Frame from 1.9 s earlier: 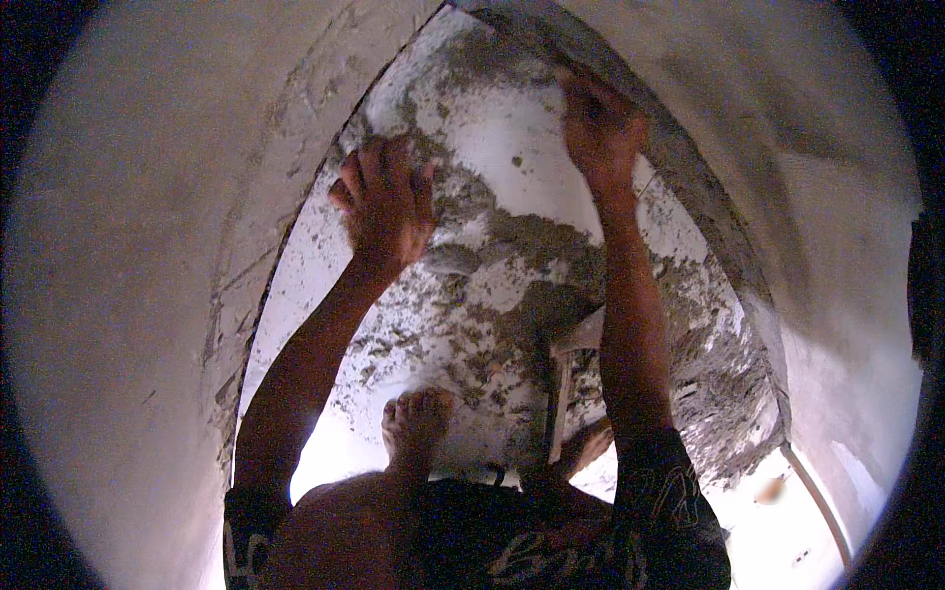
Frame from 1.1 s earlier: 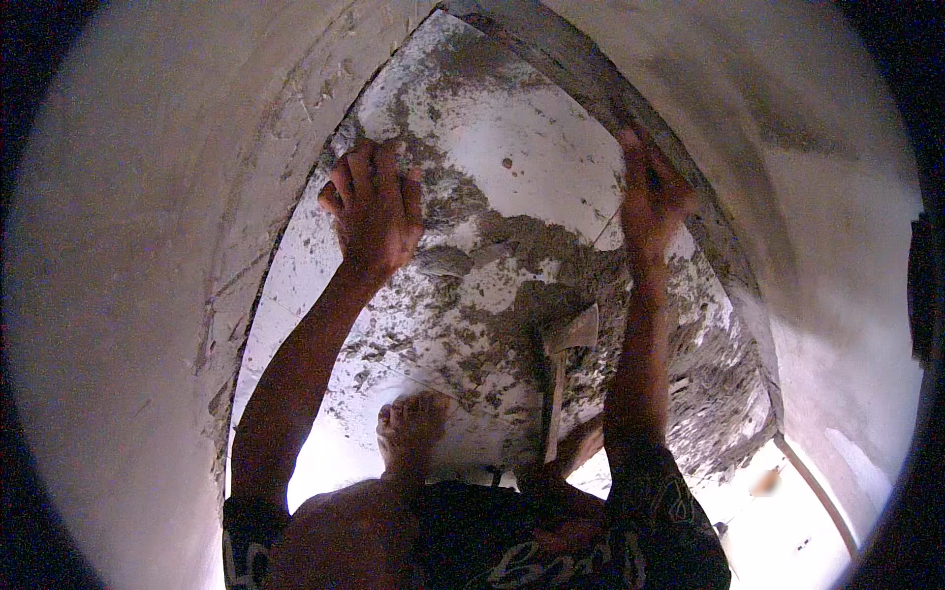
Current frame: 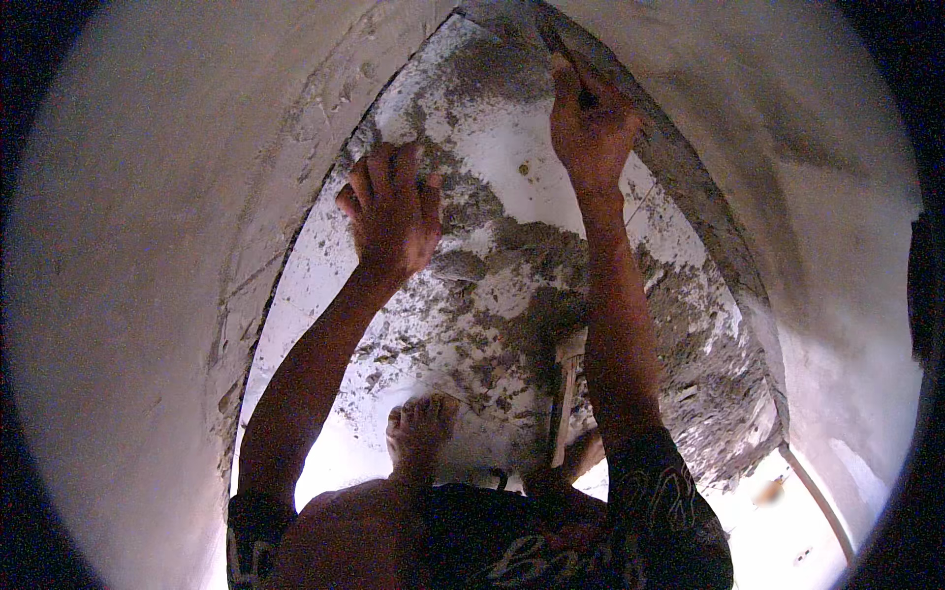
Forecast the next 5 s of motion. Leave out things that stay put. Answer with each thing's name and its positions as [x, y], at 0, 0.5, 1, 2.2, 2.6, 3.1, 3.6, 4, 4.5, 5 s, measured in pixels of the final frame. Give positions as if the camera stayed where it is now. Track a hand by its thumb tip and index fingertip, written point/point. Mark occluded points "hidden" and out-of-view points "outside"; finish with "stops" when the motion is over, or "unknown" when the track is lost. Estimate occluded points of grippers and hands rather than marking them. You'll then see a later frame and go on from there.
flat metal chisel: [563, 56] [571, 80] [532, 61] [626, 125] [605, 116] [606, 113] [615, 118] [609, 119] [583, 91] [539, 56]
right hand: [568, 77]/[571, 65] [565, 85]/[571, 77] [529, 69]/[536, 63] [626, 143]/[632, 133] [617, 138]/[624, 130] [608, 134]/[620, 123] [610, 133]/[619, 128] [602, 127]/[608, 121] [584, 104]/[595, 98] [543, 72]/[557, 69]

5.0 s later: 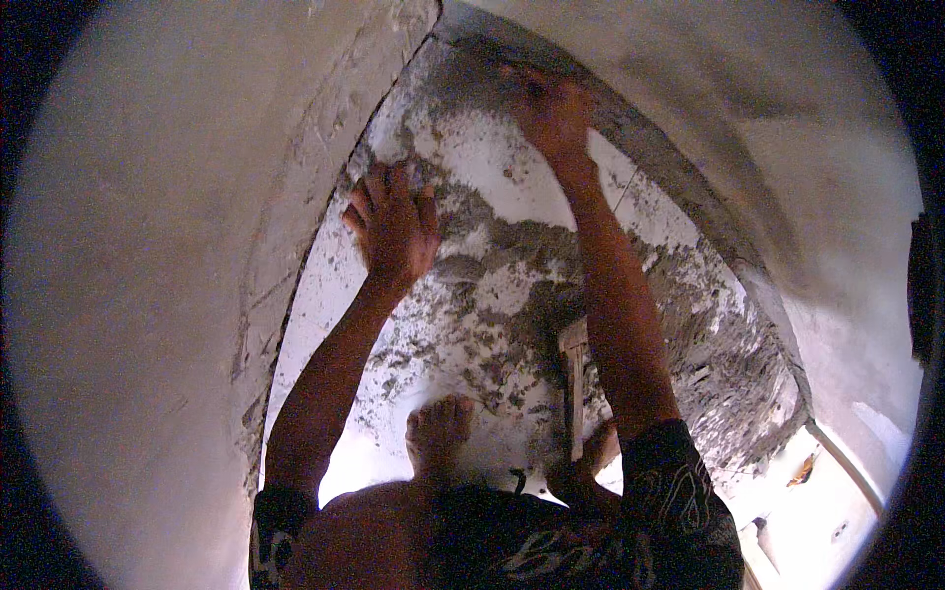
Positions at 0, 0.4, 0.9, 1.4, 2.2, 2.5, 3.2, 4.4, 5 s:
flat metal chisel: [505, 68] [619, 222] [672, 354] [664, 361] [653, 354] [652, 350] [648, 340] [643, 363] [748, 297]
left hand: [425, 190]/[395, 167] [472, 115]/[444, 68] [639, 286]/[655, 237] [655, 344]/[665, 320] [521, 419]/[533, 400] [488, 367]/[491, 356] [714, 479]/[724, 423] outside/[730, 567] [523, 488]/[528, 456]
right hand: [511, 82]/[524, 77] [627, 241]/[628, 236] [669, 362]/[663, 359] [642, 385]/[662, 373] [638, 362]/[658, 356] [637, 363]/[652, 357] [627, 351]/[645, 346] [642, 376]/[630, 369] [749, 310]/[739, 302]

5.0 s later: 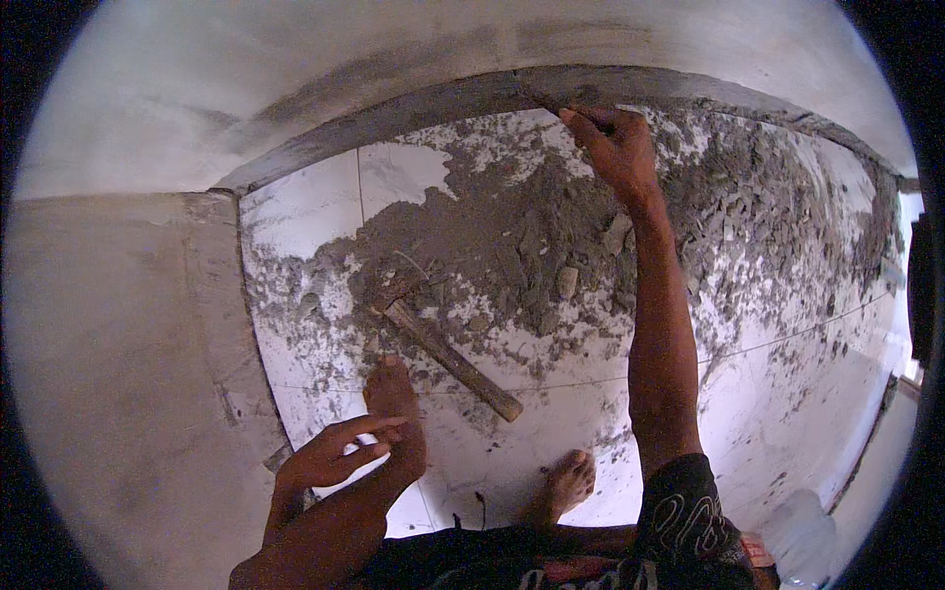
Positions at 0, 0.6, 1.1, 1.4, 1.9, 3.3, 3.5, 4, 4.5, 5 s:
flat metal chisel: [555, 108] [537, 86] [538, 100] [543, 100] [494, 96] hidden hidden [431, 102] [439, 102] [447, 113]
left hand: [382, 454]/[394, 424] [315, 423]/[319, 398] [327, 440]/[328, 402] [327, 445]/[327, 400] [343, 466]/[340, 433] [394, 390]/[377, 375] [387, 402]/[371, 382] [343, 455]/[330, 417] [352, 456]/[342, 422] [353, 467]/[347, 428]
right hand: [562, 116]/[566, 121] [545, 93]/[553, 89] [528, 104]/[537, 97] [544, 100]/[551, 96] [518, 101]/[525, 94] [421, 105]/[428, 105] [454, 105]/[463, 106] [448, 99]/[454, 100] [446, 104]/[451, 102] [450, 114]/[453, 109]

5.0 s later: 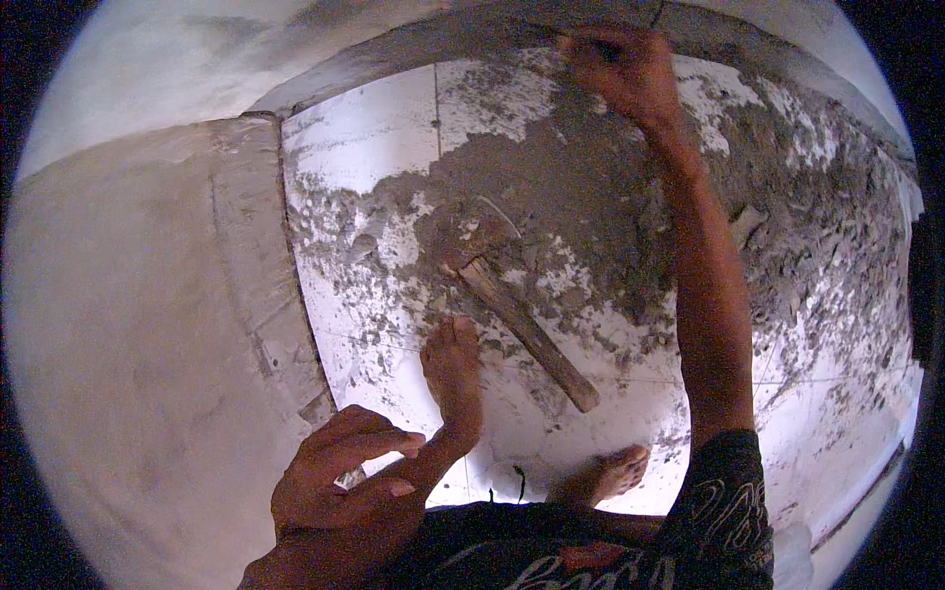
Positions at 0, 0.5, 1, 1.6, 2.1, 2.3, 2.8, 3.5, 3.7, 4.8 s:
flat metal chisel: [561, 35] [503, 36] [450, 40] [432, 42] [420, 46] [420, 40] [433, 43] [391, 56] [367, 61] [422, 59]
left hand: [416, 486]/[412, 438] [395, 473]/[382, 430] [396, 481]/[382, 432] [385, 486]/[377, 431] [380, 474]/[367, 416] [381, 465]/[371, 411] [380, 466]/[371, 417] [381, 466]/[368, 416] [380, 463]/[365, 415] [345, 476]/[328, 422]
right hand: [566, 38]/[568, 33] [512, 40]/[514, 28] [452, 49]/[469, 39] [451, 44]/[462, 35] [425, 48]/[434, 43] [433, 45]/[441, 37] [428, 57]/[431, 49] [401, 63]/[408, 51] [379, 69]/[387, 56] [421, 64]/[426, 53]

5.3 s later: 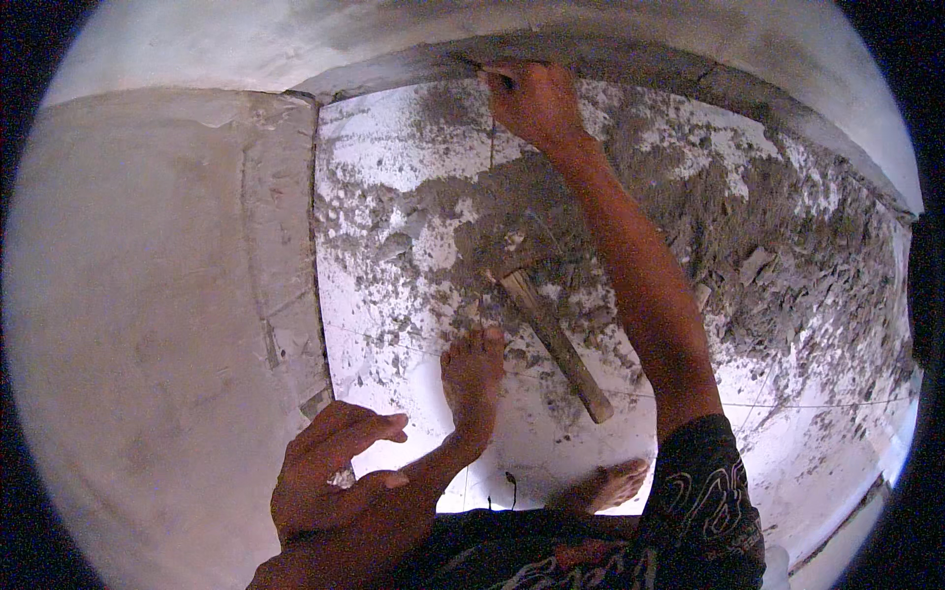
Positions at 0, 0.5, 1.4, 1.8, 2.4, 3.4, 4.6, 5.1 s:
flat metal chisel: [478, 68] [463, 71] [631, 60] [583, 70] [628, 69] [560, 62] [787, 276] [798, 290]
left hand: [409, 480]/[397, 416] [414, 465]/[403, 404] [417, 473]/[400, 409] [426, 487]/[410, 422] [422, 475]/[408, 408] [414, 478]/[401, 421] [492, 319]/[438, 256] [493, 278]/[462, 249]
right hand: [495, 78]/[498, 68] [476, 85]/[481, 74] [641, 64]/[650, 58] [607, 74]/[613, 71] [635, 67]/[639, 60] [570, 80]/[574, 64] [776, 299]/[796, 296] [782, 318]/[805, 313]

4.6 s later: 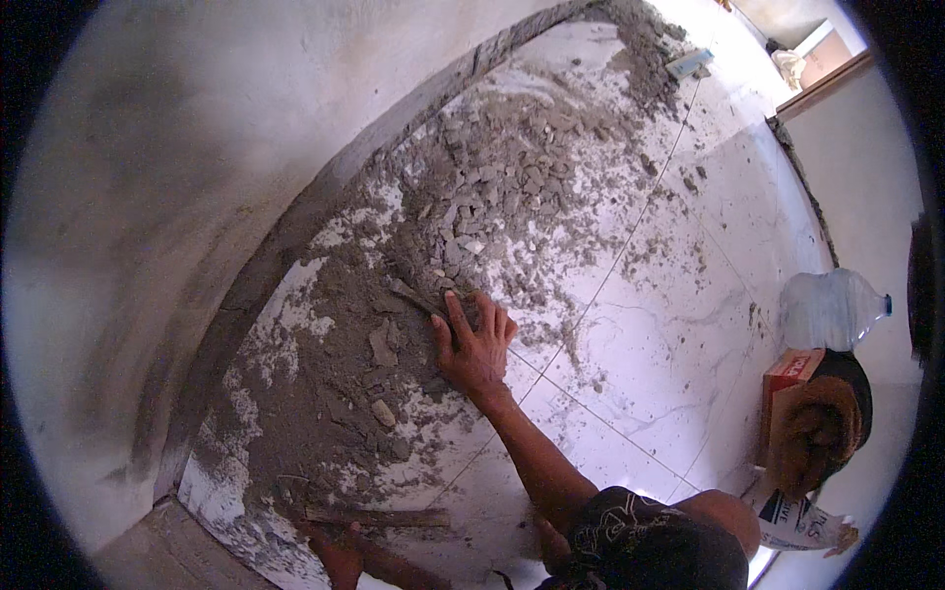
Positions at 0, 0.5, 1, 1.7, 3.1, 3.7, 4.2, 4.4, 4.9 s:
left hand: [357, 527]/[299, 524] [311, 517]/[300, 511] unknown
right hand: [437, 321]/[448, 295] [456, 324]/[470, 288] outside/[731, 583] outside [896, 198]/[889, 203] [864, 151]/[863, 161] unknown

